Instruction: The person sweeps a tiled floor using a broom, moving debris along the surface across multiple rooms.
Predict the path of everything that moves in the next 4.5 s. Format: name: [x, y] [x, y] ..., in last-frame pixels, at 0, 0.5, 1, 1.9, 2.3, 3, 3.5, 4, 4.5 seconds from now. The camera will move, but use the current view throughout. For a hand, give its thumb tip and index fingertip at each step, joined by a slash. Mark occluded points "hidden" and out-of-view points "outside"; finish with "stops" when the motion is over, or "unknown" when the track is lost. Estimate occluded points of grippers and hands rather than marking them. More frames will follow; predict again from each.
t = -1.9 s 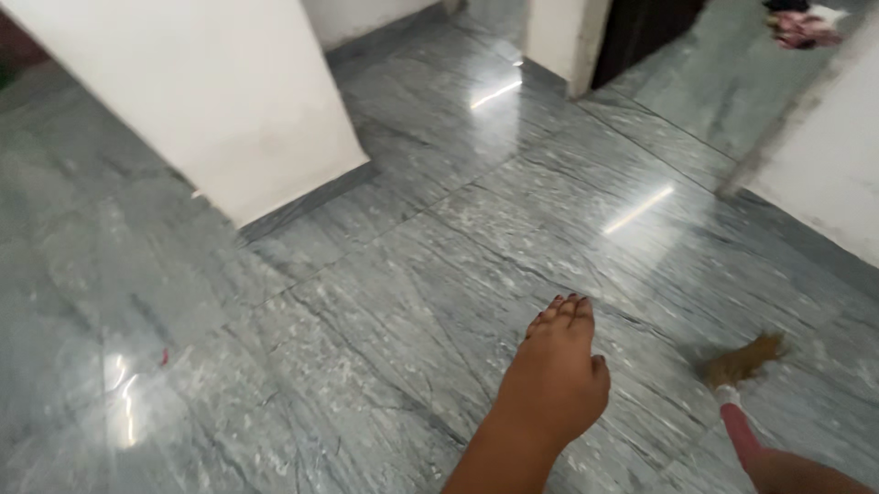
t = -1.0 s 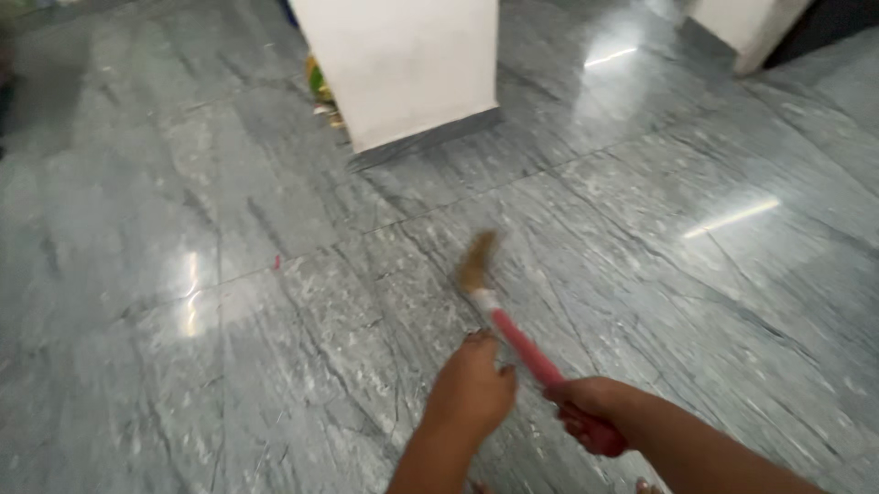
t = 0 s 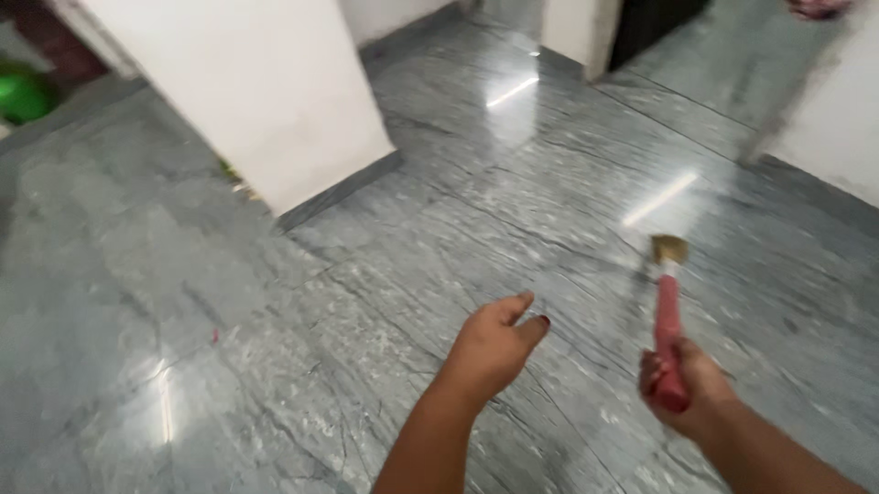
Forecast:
grass broom with pink handle: [668, 295] [842, 467] [668, 406] [410, 379] [456, 371] outside outside outside [525, 435]
left hand: [542, 323]/[525, 298] [712, 364]/[703, 304] [548, 390]/[537, 328] [385, 401]/[363, 358] [471, 427]/[452, 379] outside/[795, 443] outside/[796, 451] [523, 466]/[512, 405] [397, 470]/[386, 422]
right hand: [678, 340]/[651, 359] outside [678, 463]/[677, 471] [448, 418]/[461, 436] [515, 455]/[528, 472] outside outside outside outside

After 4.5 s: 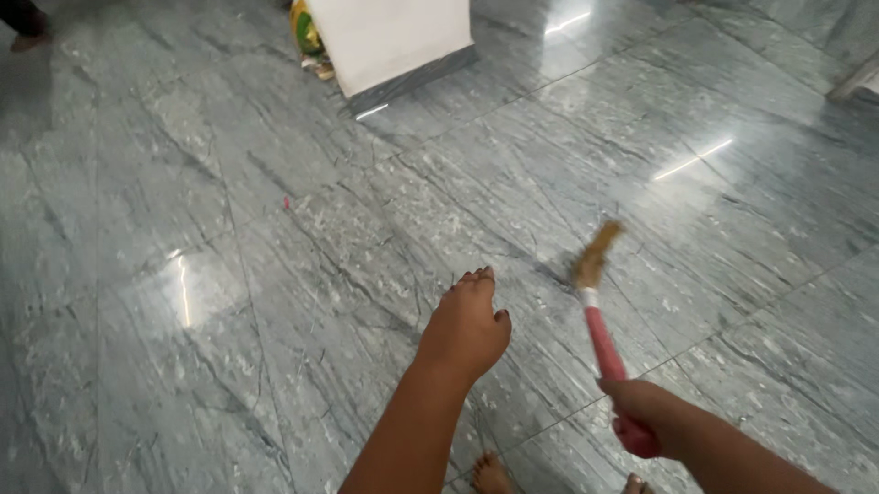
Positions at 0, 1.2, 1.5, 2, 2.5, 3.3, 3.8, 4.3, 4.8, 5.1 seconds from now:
grass broom with pink handle: [595, 322] [826, 400] outside outside outside [509, 348] [468, 331] [765, 417] outside outside
left hand: [497, 312]/[485, 274] [789, 444]/[781, 383] outside/[858, 445] outside/[737, 442] [616, 470]/[613, 395] [431, 361]/[421, 320] [487, 395]/[478, 354] outside/[670, 449] outside outside
right hand: [601, 380]/[611, 407] [857, 488]/outside outside outside outside [508, 433]/[516, 437] [534, 413]/[539, 422] [794, 493]/[761, 489] outside outside

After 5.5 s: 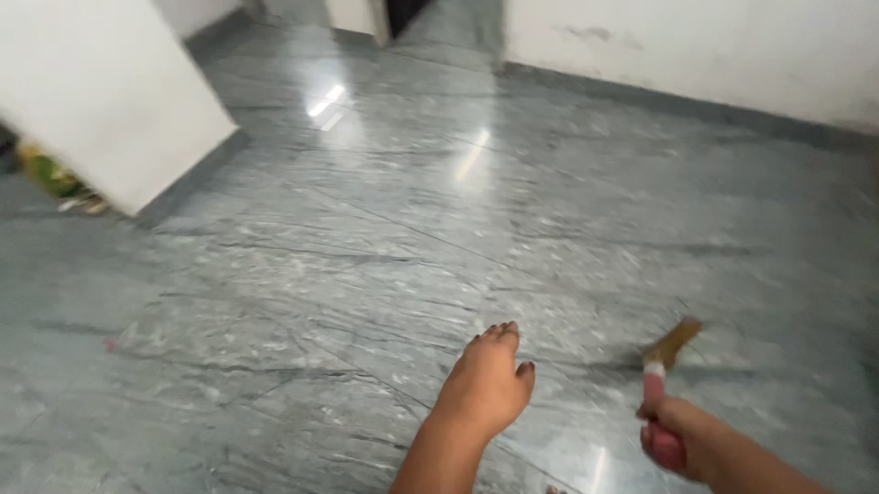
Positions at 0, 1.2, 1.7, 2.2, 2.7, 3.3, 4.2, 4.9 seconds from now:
grass broom with pink handle: [654, 384] [360, 301] [640, 292] [824, 402] [779, 424] [572, 401] [374, 360] [703, 390]
left hand: [527, 366]/[508, 326] [372, 335]/[357, 298] [604, 339]/[590, 274] [803, 398]/[789, 322] [786, 411]/[764, 332] [524, 400]/[504, 335] [412, 386]/[389, 332] [596, 400]/[580, 337]
right hand: [642, 412]/[653, 416] [419, 357]/[422, 356] [687, 371]/[683, 369] [852, 460]/[848, 472] [791, 485]/outside [591, 466]/outside [457, 467]/[468, 457] outside

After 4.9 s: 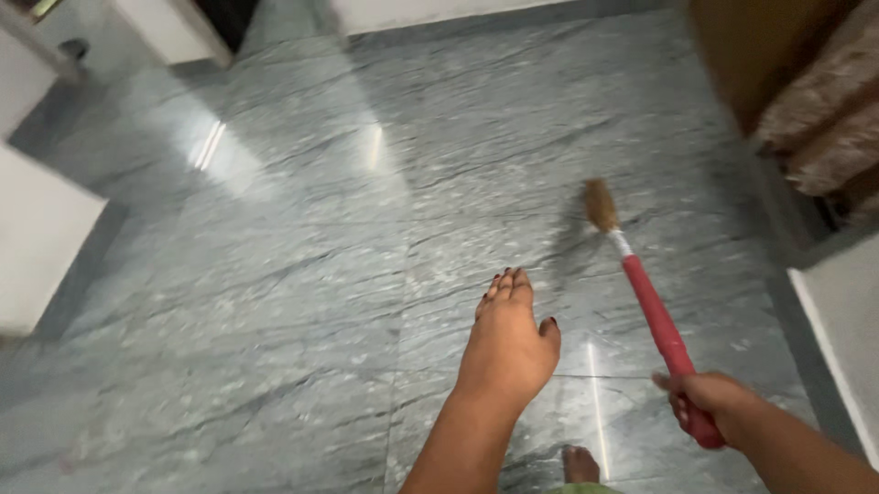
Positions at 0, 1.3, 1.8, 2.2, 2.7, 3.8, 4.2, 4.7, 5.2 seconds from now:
grass broom with pink handle: [637, 276] [595, 321] [394, 404] outside [277, 375] [415, 299] [315, 328] [168, 378] [169, 305]
left hand: [548, 321]/[515, 269] [510, 339]/[472, 290] [343, 448]/[283, 421] outside [319, 396]/[268, 367] [289, 310]/[254, 280] [198, 323]/[155, 307] [171, 353]/[123, 349] [211, 307]/[170, 303]
right hand: [656, 381]/[678, 398] [625, 368]/[636, 390] [441, 425]/[465, 436] outside [404, 414]/[412, 413] [438, 346]/[456, 350] [353, 358]/[372, 357] [249, 366]/[261, 365] [251, 311]/[263, 319]

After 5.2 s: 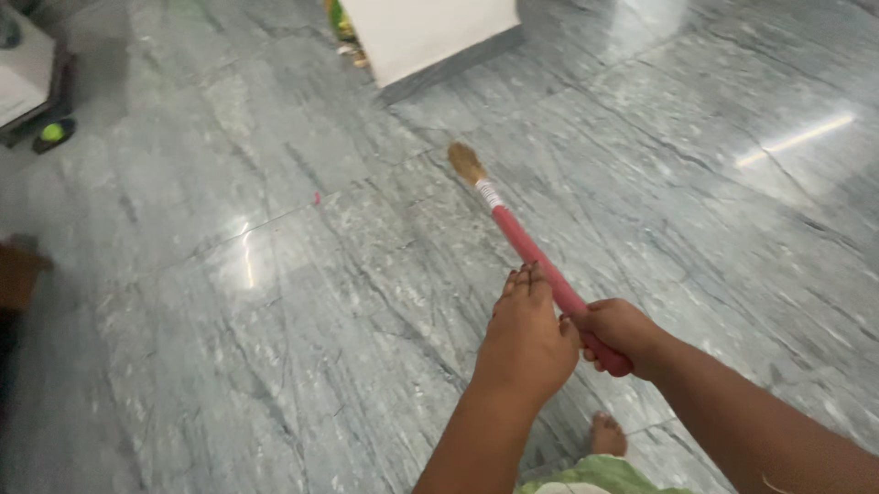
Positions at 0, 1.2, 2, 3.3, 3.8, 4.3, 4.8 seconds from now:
grass broom with pink handle: [514, 231] [732, 324] [482, 316] [751, 178] [735, 226] [635, 224] [473, 203]
left hand: [564, 322]/[532, 268] [636, 275]/[624, 220] [457, 251]/[440, 212] [725, 188]/[710, 138] [689, 189]/[671, 144] [534, 197]/[519, 157] [408, 174]/[390, 154]
right hand: [568, 317]/[567, 332] [714, 390]/[720, 407] [482, 358]/[493, 370] [752, 233]/[754, 246] [715, 287]/[722, 299] [613, 281]/[623, 283] [481, 263]/[487, 256]

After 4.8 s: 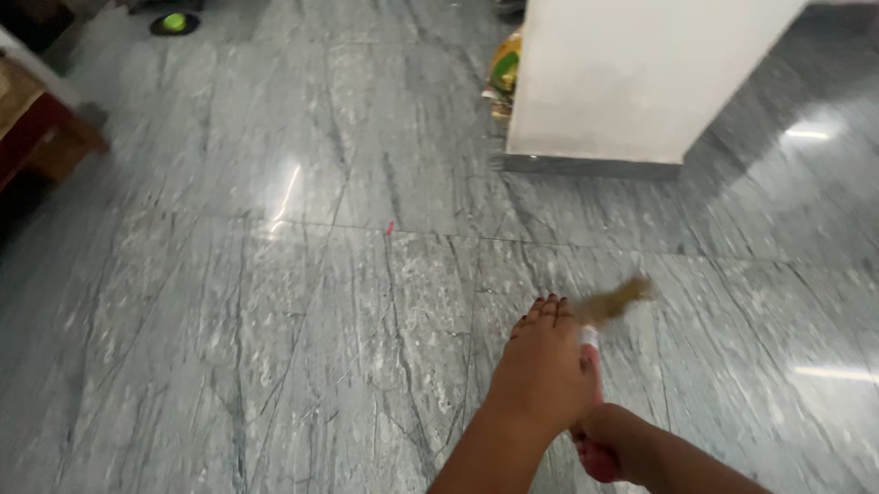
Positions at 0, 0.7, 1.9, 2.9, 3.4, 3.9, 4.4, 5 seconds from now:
grass broom with pink handle: [591, 360] [535, 269] outside [653, 418] [509, 388] [474, 378] [647, 368] outside
left hand: [584, 352]/[562, 306] [604, 336]/[565, 284] outside/[842, 352] [624, 427]/[592, 371] [553, 452]/[522, 402] [556, 452]/[522, 412] outside/[706, 455] outside
right hand: [573, 434]/[585, 434] [608, 390]/[611, 390] outside outside [528, 493]/[534, 493] [529, 438]/[507, 457] [715, 476]/[678, 475] outside

